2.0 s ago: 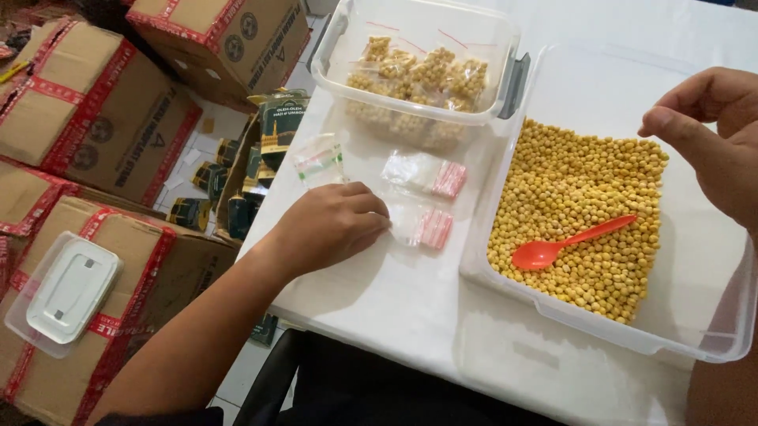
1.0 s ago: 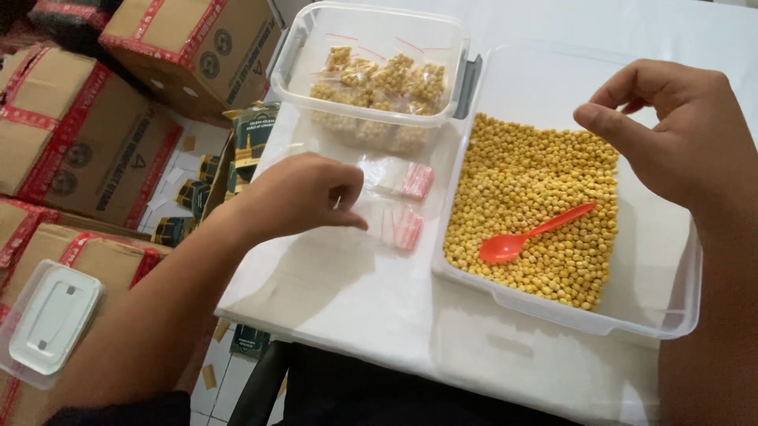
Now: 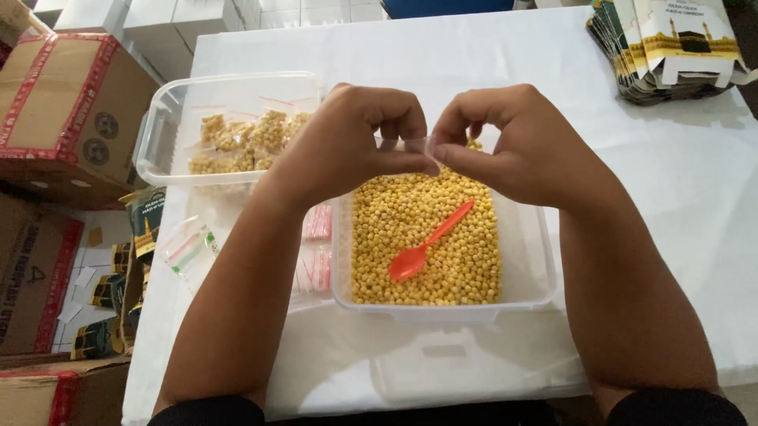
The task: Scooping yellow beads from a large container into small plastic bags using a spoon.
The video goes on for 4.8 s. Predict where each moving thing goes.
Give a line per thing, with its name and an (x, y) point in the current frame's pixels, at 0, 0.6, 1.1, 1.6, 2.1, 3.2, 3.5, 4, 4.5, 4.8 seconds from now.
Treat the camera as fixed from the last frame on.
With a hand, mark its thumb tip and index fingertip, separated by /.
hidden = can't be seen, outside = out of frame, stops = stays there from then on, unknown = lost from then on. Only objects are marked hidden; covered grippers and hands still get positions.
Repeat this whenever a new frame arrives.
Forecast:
red plastic spoon: (430, 241) (430, 241) (430, 241) (430, 241) (430, 241) (430, 241) (428, 246) (419, 205) (432, 240) (499, 162)
small clear zip bag: (419, 149) (430, 128) (424, 138) (432, 136) (437, 128) (429, 127) (428, 116) (429, 116) (432, 123) (419, 158)
left hand: (442, 173)/(412, 158) (428, 136)/(366, 121) (428, 130)/(412, 162) (426, 143)/(408, 154) (446, 138)/(447, 105) (437, 151)/(434, 106) (437, 136)/(433, 92) (440, 137)/(433, 98) (440, 140)/(430, 112) (437, 173)/(433, 145)
right hand: (432, 151)/(434, 157) (428, 142)/(439, 147) (418, 151)/(427, 151) (440, 135)/(451, 142) (435, 122)/(451, 127) (464, 141)/(465, 159) (448, 230)/(462, 245) (447, 196)/(436, 210) (440, 236)/(450, 242) (512, 167)/(506, 169)

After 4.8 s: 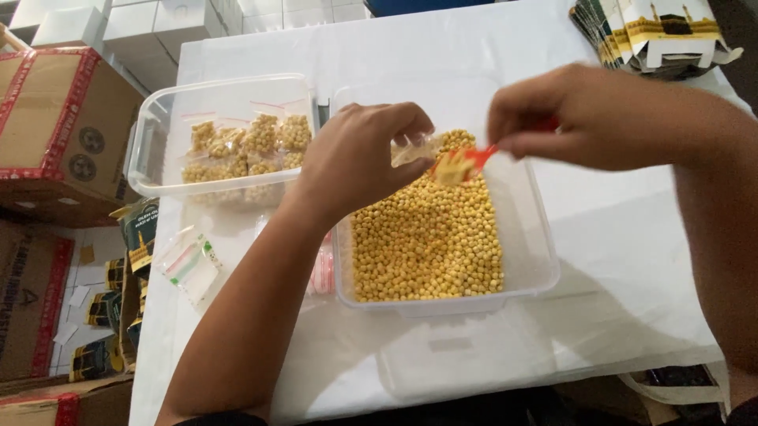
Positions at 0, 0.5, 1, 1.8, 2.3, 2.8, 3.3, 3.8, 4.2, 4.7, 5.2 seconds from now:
red plastic spoon: (493, 150) (502, 123) (508, 125) (455, 201) (456, 210) (525, 115) (504, 116) (498, 117) (489, 159) (435, 249) (509, 137)
small clear zip bag: (413, 150) (418, 152) (421, 152) (413, 110) (404, 99) (420, 141) (423, 145) (426, 145) (424, 119) (405, 106) (408, 142)
left hand: (432, 164)/(427, 136) (447, 171)/(433, 139) (447, 170)/(436, 134) (425, 103)/(420, 89) (420, 97)/(413, 84) (437, 157)/(429, 125) (451, 164)/(437, 131) (449, 165)/(439, 131) (439, 131)/(427, 99) (420, 104)/(413, 83) (431, 146)/(424, 123)
right hand: (506, 154)/(501, 156) (522, 120)/(516, 129) (521, 121)/(526, 133) (460, 201)/(466, 208) (465, 202)/(480, 212) (544, 112)/(541, 122) (518, 112)/(515, 123) (518, 108)/(542, 124) (510, 154)/(504, 167) (439, 242)/(460, 248) (517, 140)/(519, 146)

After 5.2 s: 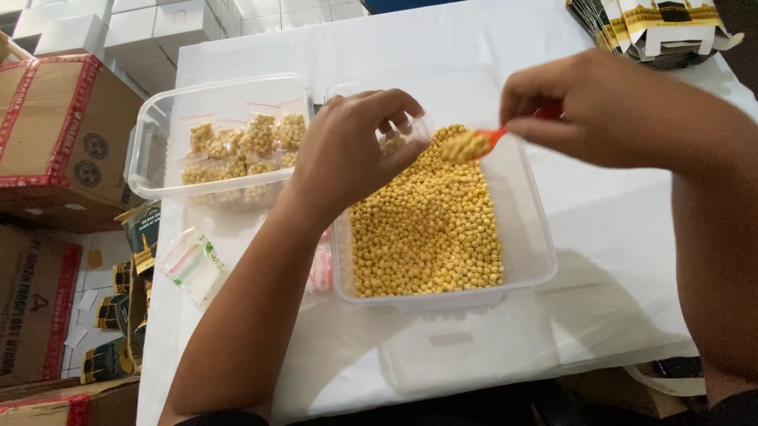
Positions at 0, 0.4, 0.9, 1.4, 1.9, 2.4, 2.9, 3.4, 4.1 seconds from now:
red plastic spoon: (503, 130) (497, 109) (505, 106) (497, 102) (448, 204) (438, 216) stops
small clear zip bag: (403, 138) (410, 141) (410, 138) (410, 138) (411, 137) (403, 142) (417, 125) (420, 129) (246, 45)
left hand: (426, 142)/(418, 119) (431, 155)/(422, 124) (430, 148)/(422, 120) (429, 144)/(415, 124) (432, 139)/(398, 120) (436, 140)/(395, 118) (410, 99)/(405, 108) (409, 101)/(401, 116) (246, 48)/(222, 48)
right hand: (512, 133)/(515, 139) (513, 109)/(510, 121) (515, 108)/(517, 117) (509, 103)/(515, 113) (449, 192)/(465, 215) (418, 116)/(423, 123) (417, 97)/(426, 99) (444, 100)/(451, 108) (419, 87)/(424, 111)

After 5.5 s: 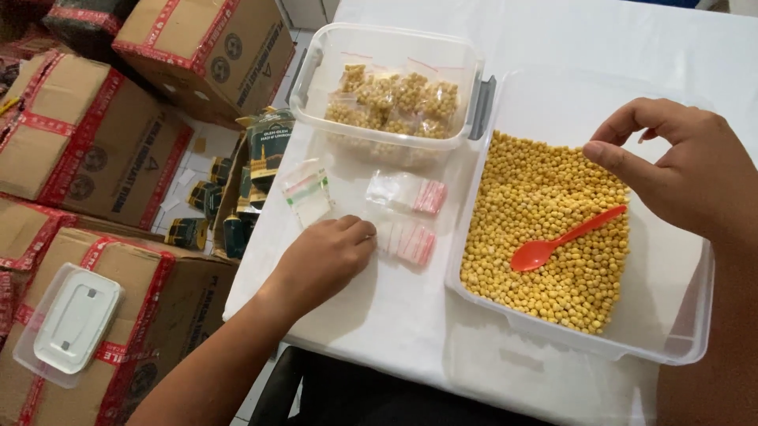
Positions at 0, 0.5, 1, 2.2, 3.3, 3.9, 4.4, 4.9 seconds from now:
red plastic spoon: (564, 239) (564, 239) (564, 239) (564, 239) (564, 239) (564, 239) (564, 241) (552, 267)
small clear zip bag: (394, 238) (385, 230) (562, 153) (604, 139) (628, 135) (613, 137) (611, 123) (611, 126)
left hand: (350, 246)/(361, 253) (378, 255)/(361, 245) (579, 130)/(584, 140) (627, 123)/(607, 151) (629, 171)/(681, 108) (634, 161)/(667, 113) (636, 149)/(636, 102) (633, 152)/(633, 109)
right hand: (588, 147)/(597, 152) (585, 149)/(595, 151) (597, 167)/(593, 150) (601, 145)/(612, 168) (628, 140)/(638, 160) (631, 136)/(639, 163) (572, 243)/(594, 252) (568, 255)/(586, 265)

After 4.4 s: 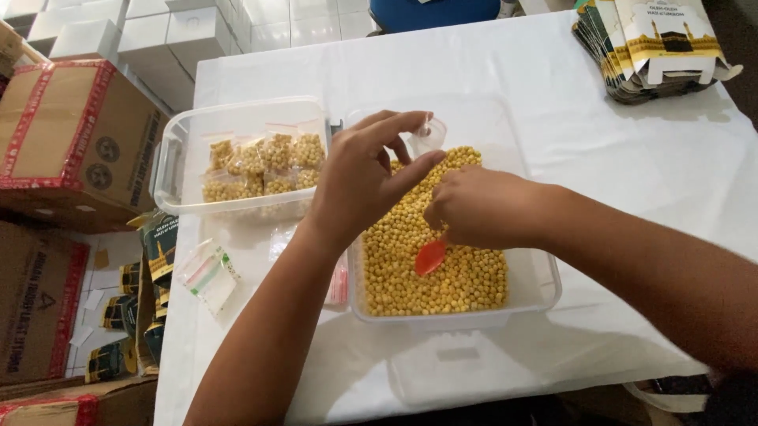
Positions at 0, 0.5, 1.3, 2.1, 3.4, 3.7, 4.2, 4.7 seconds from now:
red plastic spoon: (448, 237) (452, 260) (431, 249) (523, 150) (487, 155) (488, 151) (445, 215) (441, 241)
small clear zip bag: (426, 137) (426, 140) (424, 133) (426, 167) (424, 177) (425, 178) (417, 128) (417, 129)
left hand: (441, 155)/(429, 119) (440, 158)/(429, 125) (435, 153)/(428, 111) (452, 179)/(440, 146) (455, 198)/(452, 158) (451, 187)/(445, 167) (425, 135)/(424, 114) (427, 137)/(426, 111)
right hand: (449, 237)/(466, 239) (455, 247)/(470, 250) (432, 243)/(442, 250) (533, 147)/(554, 155) (498, 149)/(531, 157) (527, 146)/(540, 163) (461, 208)/(457, 218) (451, 235)/(446, 244)

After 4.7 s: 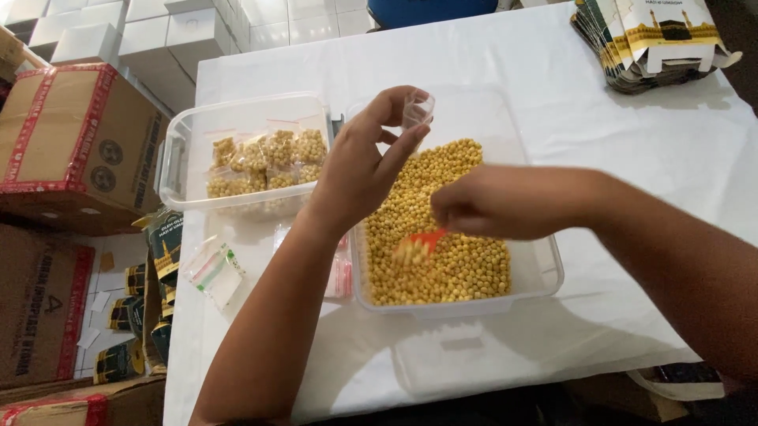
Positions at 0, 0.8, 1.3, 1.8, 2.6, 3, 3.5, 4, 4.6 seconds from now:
red plastic spoon: (443, 232) (510, 131) (508, 133) (516, 122) (494, 129) (468, 208) (446, 246) (524, 145) (508, 133)
small clear zip bag: (417, 118) (423, 163) (425, 162) (426, 159) (424, 163) (412, 125) (412, 128) (415, 158) (416, 160)
left hand: (427, 126)/(426, 101) (449, 172)/(441, 146) (451, 172)/(441, 145) (451, 167)/(441, 143) (447, 168)/(440, 147) (409, 112)/(420, 96) (420, 126)/(425, 108) (441, 169)/(434, 141) (442, 170)/(435, 147)
right hand: (453, 224)/(448, 234) (519, 130)/(532, 139) (520, 129)/(531, 140) (530, 118)/(540, 132) (520, 129)/(545, 137) (477, 194)/(487, 211) (452, 243)/(460, 249) (533, 146)/(549, 151) (512, 133)/(531, 143)

